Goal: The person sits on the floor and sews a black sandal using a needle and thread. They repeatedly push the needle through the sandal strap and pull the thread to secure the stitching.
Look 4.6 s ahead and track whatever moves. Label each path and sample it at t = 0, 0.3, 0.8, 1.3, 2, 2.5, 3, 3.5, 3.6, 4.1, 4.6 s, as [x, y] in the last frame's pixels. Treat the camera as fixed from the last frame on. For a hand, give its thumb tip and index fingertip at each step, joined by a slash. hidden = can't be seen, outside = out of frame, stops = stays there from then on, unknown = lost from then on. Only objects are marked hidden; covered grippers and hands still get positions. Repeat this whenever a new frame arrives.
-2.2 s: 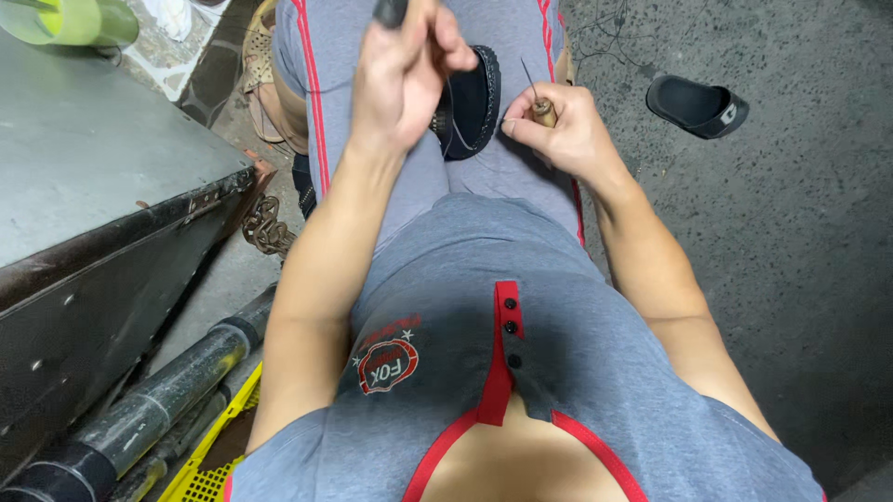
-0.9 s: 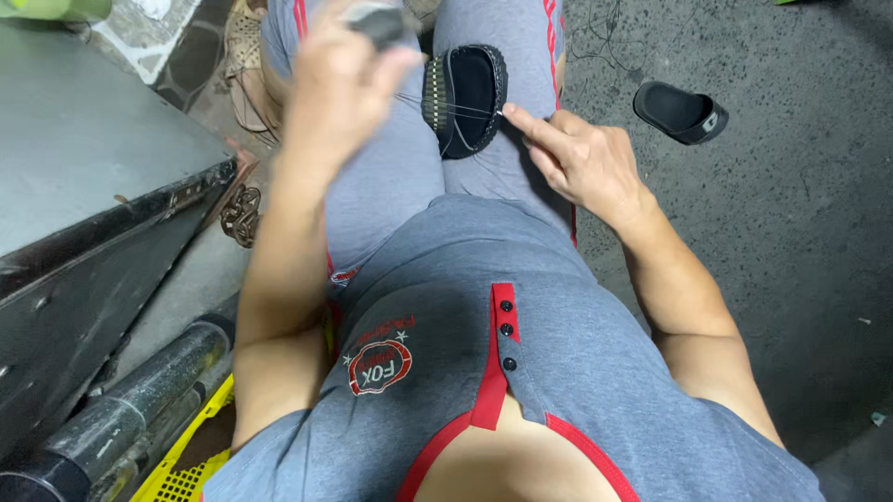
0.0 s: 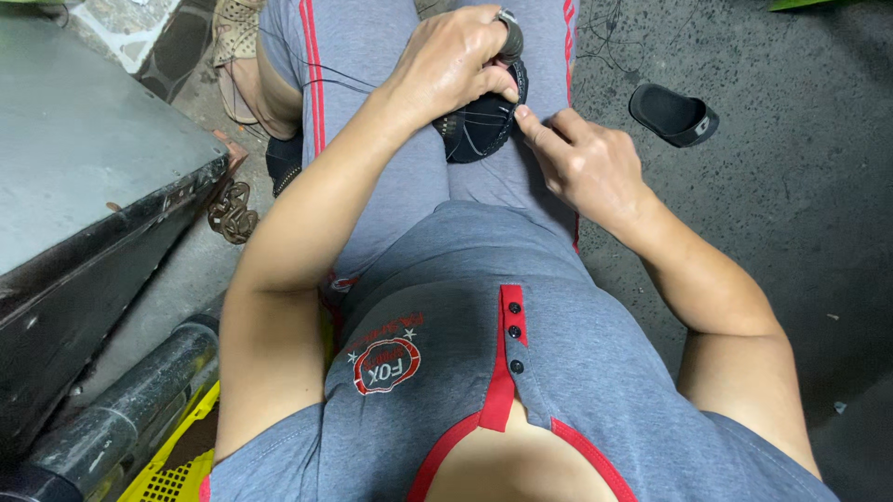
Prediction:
black sandal with studded strap: [480, 119] [491, 97] [497, 92] [505, 111] [485, 98] [485, 98] [485, 98] [494, 98] [504, 97] [507, 114] [507, 114]
wooden-handled sewing awl: [544, 131] [547, 132] [551, 133] [573, 146] [570, 155] [548, 158] [732, 143] [561, 132] [556, 124] [547, 120] [608, 123]
black sewing thread: [349, 79] [353, 84] [370, 106] [373, 109] [380, 105] [379, 109] [384, 115] [384, 106] [377, 110] [376, 37] [352, 85]
left hand: [515, 93]/[484, 59] [486, 141]/[463, 133] [496, 116]/[507, 106] [503, 127]/[514, 103] [490, 148]/[487, 144] [504, 144]/[503, 160] [487, 140]/[482, 148] [495, 130]/[499, 117] [507, 137]/[509, 133] outside [506, 133]/[510, 135]
right hand: [541, 145]/[521, 111] [535, 140]/[521, 112] [551, 140]/[525, 115] [582, 168]/[544, 128] [529, 154]/[534, 146] [539, 174]/[529, 150] [778, 76]/[755, 60] [538, 127]/[542, 126] [532, 123]/[540, 122] [510, 128]/[523, 134] [590, 134]/[586, 90]

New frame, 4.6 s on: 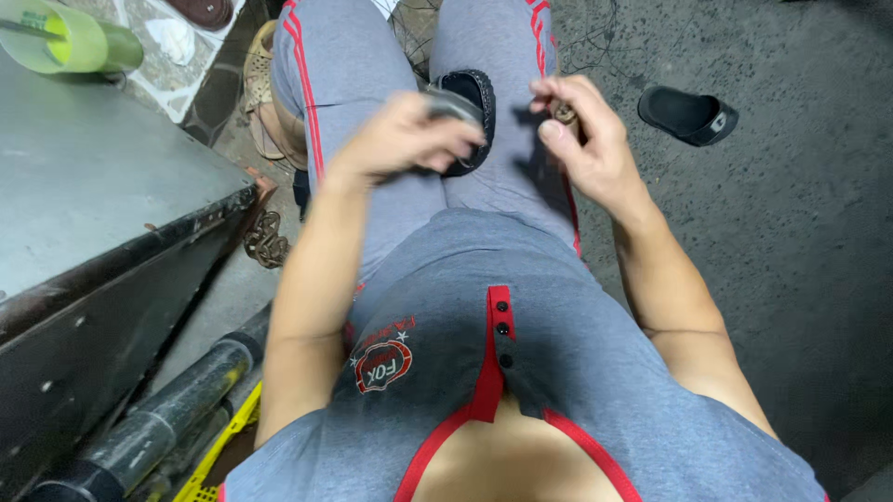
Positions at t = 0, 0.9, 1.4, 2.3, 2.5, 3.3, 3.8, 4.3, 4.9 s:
black sandal with studded strap: [469, 112] [459, 129] [460, 132] [455, 133] [452, 126] [474, 134] [458, 127] stops
wooden-handled sewing awl: [564, 113] [532, 137] [526, 130] [519, 163] [519, 160] [583, 174] [551, 171] [504, 208] [561, 176]
black sewing thread: [332, 105] [327, 116] [328, 117] [348, 145] [344, 154] [350, 157] [364, 157] stops
left hand: [474, 134]/[482, 136] [485, 109]/[476, 71] [495, 108]/[473, 73] [470, 185]/[468, 183] [478, 173]/[479, 166] [468, 137]/[476, 123] [479, 174]/[481, 173] [491, 180]/[487, 183] [457, 156]/[460, 162]
right hand: [546, 125]/[540, 86] [526, 150]/[497, 120] [526, 157]/[497, 120] [515, 168]/[493, 158] [513, 165]/[497, 156] [600, 196]/[556, 159] [513, 168]/[513, 160] [496, 209]/[490, 204] [544, 165]/[526, 152]

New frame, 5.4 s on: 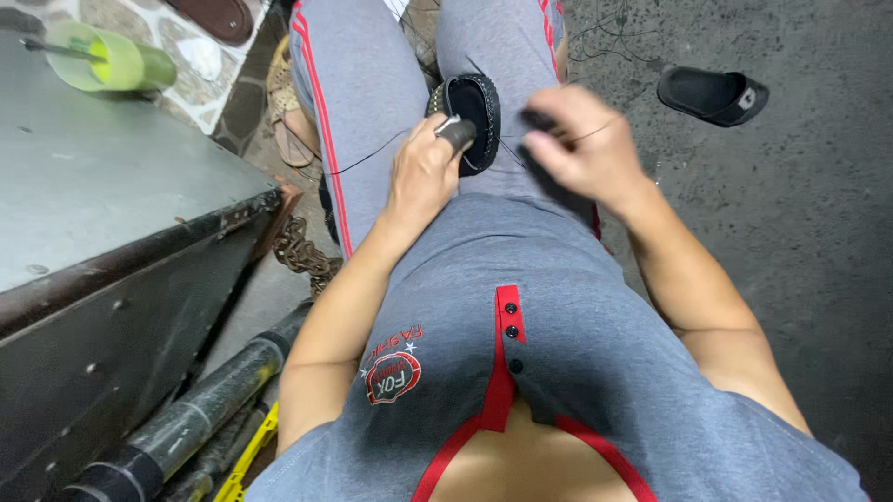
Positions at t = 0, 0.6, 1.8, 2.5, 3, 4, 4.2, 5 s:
black sandal with studded strap: [469, 114] [466, 125] [466, 125] [472, 130] [477, 118] [482, 120] [486, 124] [460, 110]
wooden-handled sewing awl: [553, 128] [532, 116] [534, 137] [538, 126] [530, 125] [582, 129] [594, 141] [514, 151]
black sewing thread: [371, 153] [462, 130] [457, 131] [345, 139] [351, 139] [366, 151] [364, 138] [359, 138]
left hand: [466, 140]/[468, 129] outside [425, 109]/[421, 82] [501, 104]/[458, 93] [478, 141]/[454, 141] [488, 119]/[493, 96] [474, 100]/[458, 101] [473, 141]/[479, 151]
right hand: [528, 136]/[527, 106] [496, 139]/[506, 143] [537, 154]/[504, 120] [550, 149]/[508, 120] [523, 135]/[500, 114] [600, 151]/[546, 120] [613, 159]/[563, 127] [514, 165]/[508, 148]

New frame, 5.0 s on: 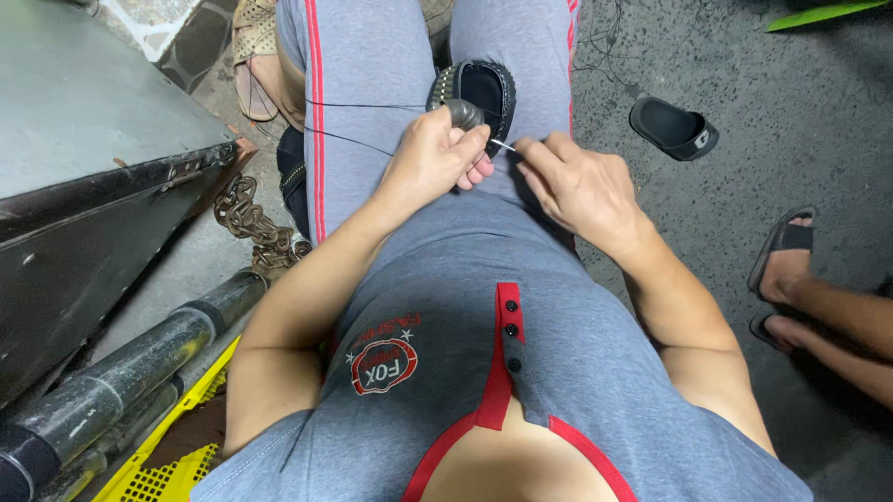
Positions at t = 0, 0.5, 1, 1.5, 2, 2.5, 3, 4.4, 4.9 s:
black sandal with studded strap: [477, 100] [489, 110] [474, 114] [474, 114] [474, 114] [480, 117] [478, 116] [490, 130] [500, 139]
wooden-handled sewing awl: [525, 155] [682, 142] [559, 119] [554, 107] [550, 131] [556, 127] [549, 119] [554, 165] [573, 173]
black sewing thread: [363, 107] [373, 100] [332, 95] [338, 52] [383, 93] [337, 86] [337, 88] [368, 131] [372, 131]
left hand: [484, 136]/[488, 147] [488, 124]/[472, 105] [448, 43]/[476, 61] outside/[500, 12] [268, 54]/[252, 77] [504, 91]/[482, 63] [514, 91]/[513, 74] [491, 155]/[486, 158] [511, 157]/[515, 119]
right hand: [523, 168]/[518, 150] [720, 67]/[714, 52] [519, 121]/[529, 129] [513, 129]/[522, 128] [544, 146]/[527, 107] [549, 142]/[524, 107] [542, 134]/[519, 106] [553, 170]/[525, 156] [577, 196]/[540, 155]

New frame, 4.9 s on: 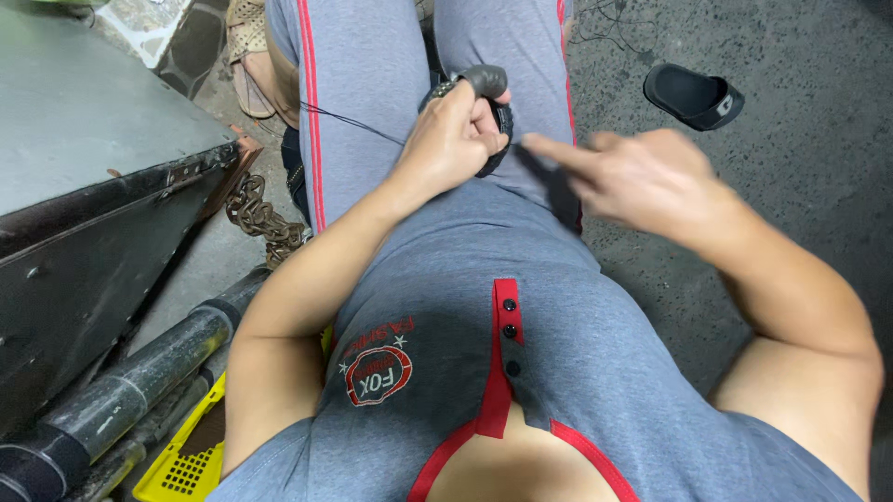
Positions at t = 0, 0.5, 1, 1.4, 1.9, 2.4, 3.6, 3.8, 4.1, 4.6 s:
black sandal with studded strap: [488, 125] [470, 115] [468, 120] [468, 120] [468, 120] [474, 111] [468, 113] [468, 113] [468, 113] [491, 126]
wooden-handled sewing awl: [569, 156] [579, 166] [544, 191] [531, 170] [673, 160] [552, 146] [588, 127] [566, 144] [546, 152] [559, 146]
black sewing thread: [357, 125] [362, 127] [367, 138] [362, 137] [370, 140] [356, 201] [390, 178] [383, 126] [462, 129] [356, 118]
left hand: [502, 144]/[505, 103] [480, 157]/[470, 156] [492, 183]/[492, 188] [489, 167]/[491, 177] [461, 157]/[458, 169] [483, 152]/[484, 135] [467, 134]/[471, 134] [256, 51]/[253, 65] [426, 104]/[409, 64] [506, 162]/[502, 95]
right hand: [574, 180]/[534, 139] [539, 173]/[540, 151] [502, 195]/[508, 193] [528, 185]/[519, 163] [686, 89]/[669, 82] [527, 146]/[531, 133] [552, 140]/[551, 113] [555, 167]/[543, 115] [545, 172]/[522, 132] [557, 169]/[524, 128]

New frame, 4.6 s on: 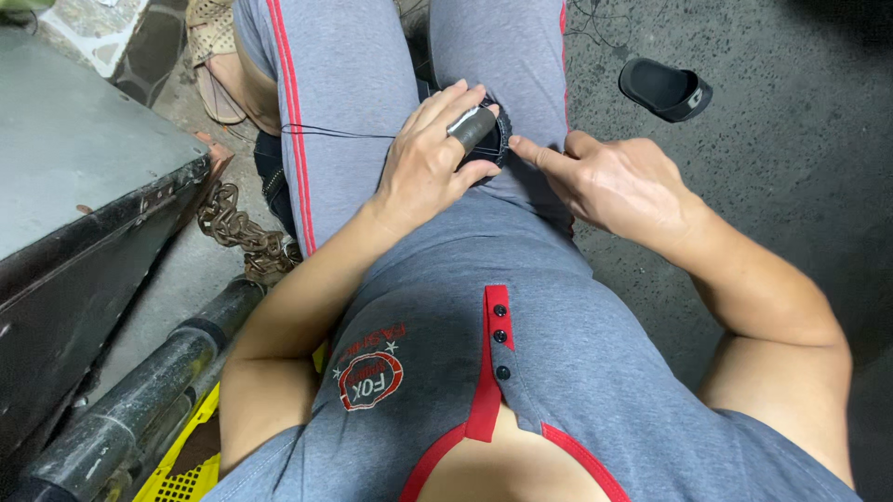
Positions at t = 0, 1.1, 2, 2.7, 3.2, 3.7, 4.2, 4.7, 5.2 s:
black sandal with studded strap: [483, 139] [464, 142] [478, 143] [463, 130] [463, 130] [480, 145] [467, 131] [464, 143] [460, 146]
wooden-handled sewing awl: [551, 158] [531, 177] [566, 173] [573, 184] [534, 185] [803, 102] [532, 153] [539, 141] [521, 127]
black sewing thread: [342, 134] [343, 170] [343, 171] [350, 169] [343, 171] [335, 180] [339, 175] [336, 111] [318, 138]
left hand: [498, 173]/[493, 108] [484, 196]/[478, 190] [491, 163]/[498, 131] [481, 189]/[479, 174] [482, 171]/[486, 173] [474, 160]/[480, 142] [485, 168]/[479, 163] outside/[458, 13] outside
right hand: [550, 180]/[515, 140] [530, 186]/[512, 171] [579, 185]/[532, 158] [533, 184]/[538, 178] [530, 202]/[520, 175] [856, 51]/[831, 24] [515, 156]/[520, 152] [504, 161]/[512, 160] [487, 145]/[495, 103]

